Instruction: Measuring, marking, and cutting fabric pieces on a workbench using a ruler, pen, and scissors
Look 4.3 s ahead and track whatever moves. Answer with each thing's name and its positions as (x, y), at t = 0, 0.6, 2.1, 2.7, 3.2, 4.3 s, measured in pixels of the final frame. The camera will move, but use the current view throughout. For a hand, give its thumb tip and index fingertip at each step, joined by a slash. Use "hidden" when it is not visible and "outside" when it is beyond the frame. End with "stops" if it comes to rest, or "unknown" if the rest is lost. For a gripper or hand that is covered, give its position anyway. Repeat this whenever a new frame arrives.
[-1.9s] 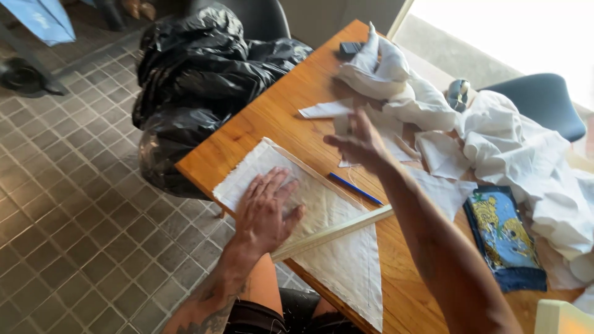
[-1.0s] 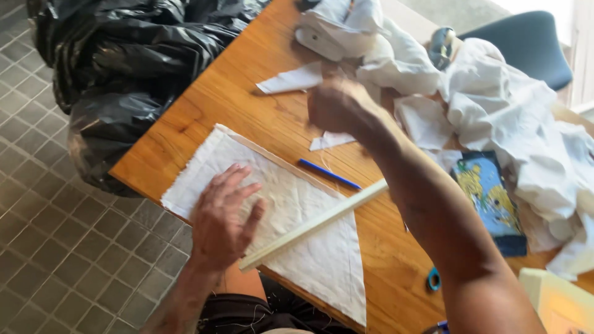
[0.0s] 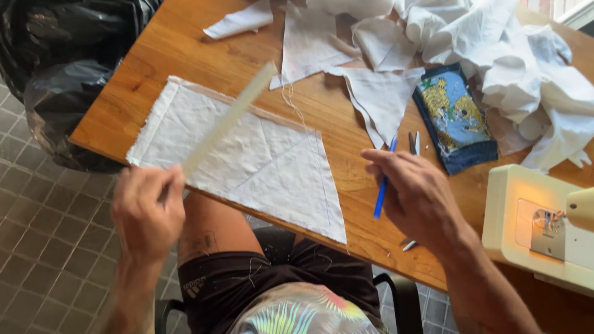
long beige ruler: (226, 125) (274, 50) (266, 53) stops
blue pen: (385, 181) (348, 127) (251, 154) (266, 189) (279, 170) (343, 116)
teal-handled scissors: (415, 147) (415, 147) (415, 147) (415, 147) (415, 147) (417, 179)
left hand: (182, 169)/(179, 167) (232, 55)/(234, 51) (261, 256)/(244, 198) (262, 259)/(248, 201) (259, 259)/(247, 202) (305, 140)/(305, 129)
right hand: (377, 170)/(366, 150) (347, 139)/(371, 156) (237, 179)/(236, 179) (246, 191)/(242, 187) (266, 166)/(257, 164) (415, 185)/(425, 170)

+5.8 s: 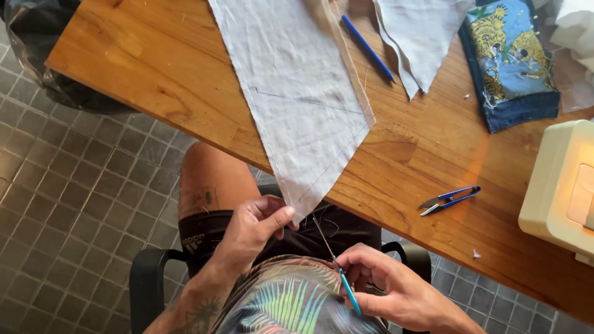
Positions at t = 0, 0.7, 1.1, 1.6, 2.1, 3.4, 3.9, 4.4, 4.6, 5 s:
white marked fabric panel: (297, 88) (285, 92) (286, 93) (286, 95) (287, 96) (288, 95) (291, 107) (296, 114) (299, 109) (303, 106)
teal-handled scissors: (337, 264) (303, 251) (304, 251) (300, 248) (299, 245) (313, 236) (349, 258) (358, 262) (361, 258) (367, 259)
left hand: (294, 210)/(294, 214) (293, 216)/(296, 222) (293, 214)/(294, 221) (293, 217)/(294, 224) (294, 218)/(295, 225) (297, 192)/(298, 201) (326, 218)/(327, 222) (351, 233)/(345, 242) (357, 235)/(351, 239) (333, 186)/(324, 160)
right hand: (343, 297)/(330, 271) (316, 283)/(301, 254) (314, 283)/(302, 256) (307, 281)/(298, 254) (308, 278)/(298, 252) (321, 261)/(313, 235) (344, 293)/(334, 257) (351, 298)/(343, 261) (354, 296)/(345, 258) (359, 294)/(349, 256)

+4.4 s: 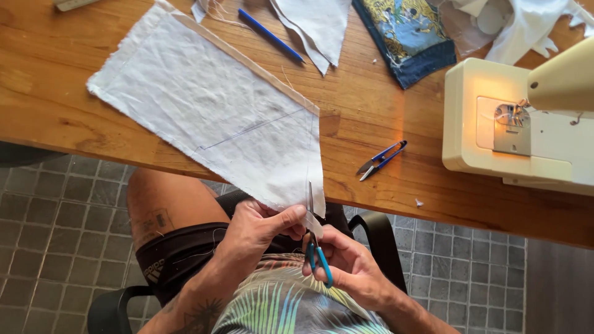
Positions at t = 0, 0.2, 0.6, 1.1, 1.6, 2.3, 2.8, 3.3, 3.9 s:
white marked fabric panel: (218, 111) (219, 105) (220, 101) (185, 109) (188, 109) (186, 111) (187, 112) (189, 116) (196, 120)
left hand: (305, 213)/(302, 223) (310, 213)/(307, 219) (269, 170)/(259, 150) (265, 192)/(265, 214) (299, 203)/(303, 218) (303, 202)/(305, 211) (303, 204)/(305, 214) (305, 207)/(306, 215) (303, 213)/(325, 206)
right hand: (317, 274)/(305, 242) (320, 271)/(308, 238) (325, 268)/(311, 236) (321, 262)/(306, 233) (320, 261)/(305, 232) (318, 258)/(307, 229) (316, 262)/(308, 233) (315, 262)/(309, 232) (321, 277)/(310, 248)

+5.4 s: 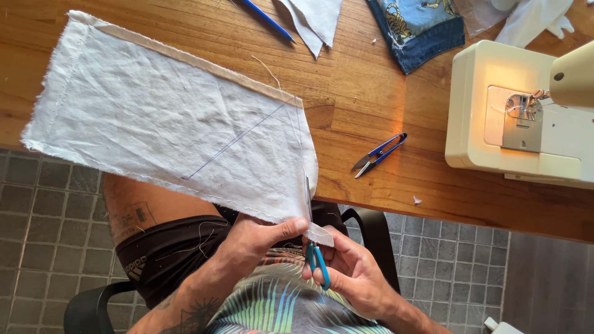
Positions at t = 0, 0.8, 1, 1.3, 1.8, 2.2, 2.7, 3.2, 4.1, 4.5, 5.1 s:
white marked fabric panel: (176, 121) (175, 118) (174, 121) (174, 121) (183, 120) (190, 124) (190, 123) (187, 125) (185, 121) (192, 126) (175, 90)
teal-handled scissors: (311, 235) (310, 238) (310, 237) (310, 234) (313, 231) (314, 230) (318, 229) (316, 228) (314, 221) (334, 243) (382, 207)
left hand: (305, 222)/(298, 218) (299, 214)/(300, 199) (301, 215)/(299, 213) (302, 218)/(302, 219) (304, 220)/(307, 217) (305, 216)/(313, 216) (307, 220)/(311, 215) (303, 224)/(302, 218) (300, 227)/(298, 225) (271, 247)/(259, 253) (233, 140)/(215, 72)
right hand: (316, 273)/(304, 239) (313, 276)/(303, 243) (313, 274)/(302, 241) (315, 272)/(303, 239) (321, 271)/(300, 240) (320, 270)/(298, 235) (325, 269)/(305, 237) (323, 266)/(306, 235) (318, 267)/(304, 237) (349, 285)/(326, 252) (389, 247)/(375, 207)

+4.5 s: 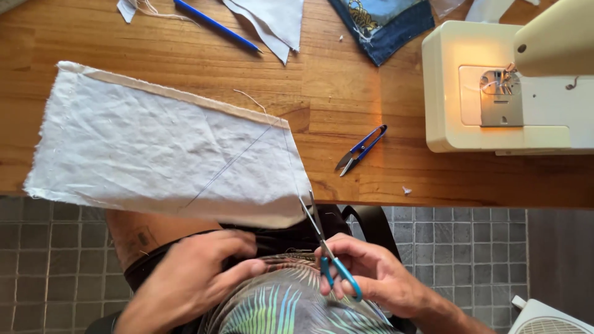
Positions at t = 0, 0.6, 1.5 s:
white marked fabric panel: (172, 150) (150, 119) (135, 108)
teal-handled scissors: (324, 246) (364, 205) (327, 104)
left hand: (263, 257)/(255, 264) (213, 158)/(187, 95) (267, 181)/(275, 126)
right hand: (341, 287)/(318, 255) (375, 245)/(358, 206) (355, 130)/(352, 134)

